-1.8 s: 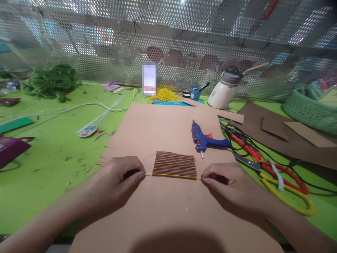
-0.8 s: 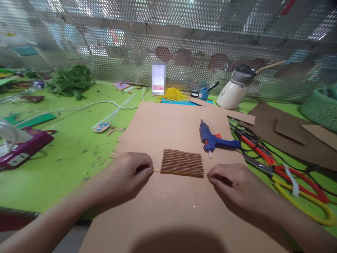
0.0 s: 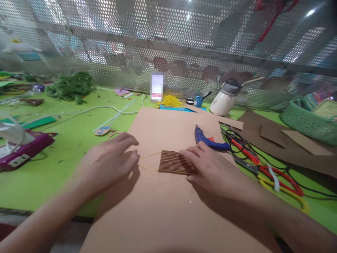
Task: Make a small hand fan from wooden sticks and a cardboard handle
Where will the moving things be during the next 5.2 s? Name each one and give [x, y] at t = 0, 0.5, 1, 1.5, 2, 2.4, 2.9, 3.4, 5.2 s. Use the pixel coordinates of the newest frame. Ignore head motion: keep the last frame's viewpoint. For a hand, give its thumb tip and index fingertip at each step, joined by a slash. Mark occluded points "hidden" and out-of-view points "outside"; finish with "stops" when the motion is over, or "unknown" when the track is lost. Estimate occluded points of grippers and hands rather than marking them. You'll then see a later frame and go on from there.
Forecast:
pleated brown paper fan: [178, 162] [179, 149] [184, 139] [183, 145] [188, 158] [188, 158] [187, 157] [186, 160] [184, 162]
thin yellow string: [150, 169] [139, 160] [137, 162] [194, 183] [190, 195] [190, 193] [185, 192] [185, 192] [201, 153]
left hand: [136, 153]/[137, 149] [167, 193]/[171, 194] [196, 148]/[197, 149] [189, 146]/[189, 150] [195, 157]/[200, 162] [197, 158]/[199, 162] [199, 158]/[193, 167] [195, 158]/[195, 165] [192, 164]/[186, 178]
right hand: [191, 176]/[183, 162] [188, 161]/[182, 147] [184, 148]/[187, 135] [187, 150]/[186, 140] [192, 146]/[188, 143] [190, 149]/[191, 148] [189, 152]/[192, 152] [188, 151]/[191, 151] [204, 133]/[203, 145]

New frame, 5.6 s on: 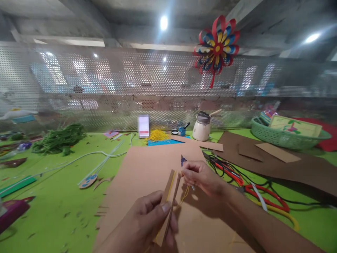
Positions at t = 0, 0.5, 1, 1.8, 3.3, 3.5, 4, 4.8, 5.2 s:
pleated brown paper fan: [168, 205] [163, 183] [160, 182] [171, 189] [159, 180] [161, 182] [163, 187] stops
thin yellow string: [185, 195] [165, 231] [166, 222] [171, 229] [160, 218] [160, 221] [161, 219] [162, 221] [163, 222]
left hand: [176, 200]/[177, 222] [177, 181]/[176, 183] [169, 179]/[168, 184] [177, 189]/[178, 193] [164, 180]/[166, 189] [166, 183]/[168, 193] [168, 188]/[170, 199] stops
right hand: [182, 171]/[184, 178] [165, 186]/[168, 198] [181, 205]/[180, 214] [172, 168]/[175, 172] [196, 172]/[191, 181] [194, 170]/[189, 182] [195, 171]/[192, 182] [196, 172]/[195, 185] [197, 172]/[197, 185]

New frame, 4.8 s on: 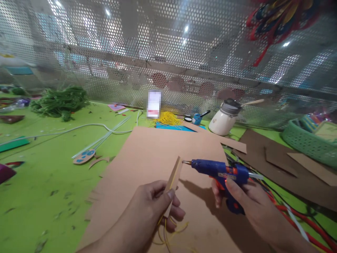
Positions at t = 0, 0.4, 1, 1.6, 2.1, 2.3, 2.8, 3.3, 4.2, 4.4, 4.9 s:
blue hot glue gun: [222, 173] [222, 173] [224, 174] [221, 178] [222, 176] [221, 179] [219, 181] [221, 177] [217, 190] [218, 181] [218, 179]
right hand: [221, 179]/[215, 194] [222, 179]/[216, 194] [224, 180]/[216, 194] [222, 183]/[213, 197] [223, 182]/[215, 196] [222, 184]/[214, 199] [220, 187]/[215, 204] [222, 183]/[217, 200] [218, 195]/[219, 217] [219, 187]/[216, 204] [219, 183]/[215, 203]

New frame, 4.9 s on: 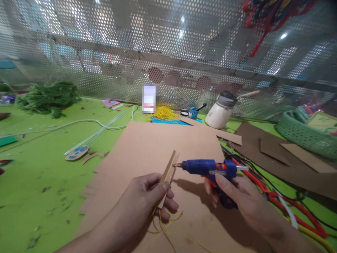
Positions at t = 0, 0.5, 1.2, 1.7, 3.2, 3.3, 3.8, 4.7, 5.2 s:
pleated brown paper fan: [168, 178] [169, 180] [168, 179] [168, 179] [166, 176] [166, 174] [167, 176] [177, 190] [178, 188]
blue hot glue gun: [211, 169] [216, 162] [215, 163] [216, 162] [215, 173] [210, 177] [213, 166] [191, 170] [191, 170]
thin yellow string: [161, 223] [162, 225] [161, 225] [162, 225] [162, 222] [162, 221] [162, 223] [176, 235] [174, 235]
left hand: [176, 183]/[175, 195] [176, 185]/[175, 198] [176, 183]/[175, 196] [176, 184]/[176, 197] [173, 186]/[172, 190] [174, 186]/[173, 190] [174, 187]/[175, 193] [183, 196]/[181, 204] [179, 206]/[186, 204]
right hand: [212, 173]/[209, 192] [217, 167]/[209, 180] [215, 169]/[210, 186] [217, 167]/[212, 183] [216, 180]/[212, 199] [213, 182]/[211, 202] [214, 170]/[208, 183] [190, 166]/[189, 151] [183, 176]/[184, 153]

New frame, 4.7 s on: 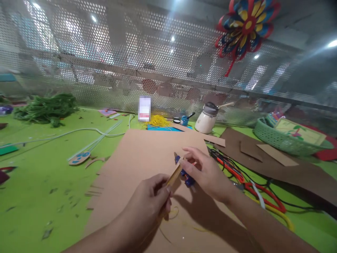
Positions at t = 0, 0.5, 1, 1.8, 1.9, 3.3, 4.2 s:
pleated brown paper fan: [172, 181] [172, 180] [174, 180] [174, 182] [174, 182] [169, 186] [169, 190]
thin yellow string: [171, 216] [169, 217] [169, 217] [169, 221] [169, 221] [167, 225] [170, 228]
left hand: [176, 185]/[175, 193] [173, 194]/[179, 193] [178, 180]/[176, 197] [177, 183]/[173, 200] [176, 183]/[172, 199] [172, 180]/[171, 197] [173, 182]/[171, 197]
right hand: [180, 160]/[180, 151] [176, 169]/[176, 153] [176, 170]/[174, 157] [179, 164]/[178, 159] [180, 162]/[178, 159] [185, 158]/[177, 158] [188, 178]/[173, 169]

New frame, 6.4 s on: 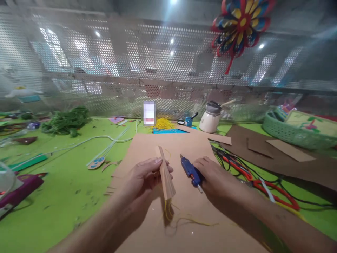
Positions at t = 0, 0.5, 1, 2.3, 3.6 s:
pleated brown paper fan: [170, 178] [164, 167] [164, 170] [168, 181] [169, 186]
blue hot glue gun: [192, 173] [189, 169] [190, 172] [203, 176] [204, 177]
thin yellow string: [175, 214] [171, 200] [170, 205] [170, 219] [171, 224]
right hand: [203, 177]/[194, 176] [189, 185]/[187, 195] [197, 176]/[191, 173] [202, 184]/[190, 180] [204, 184]/[203, 195]

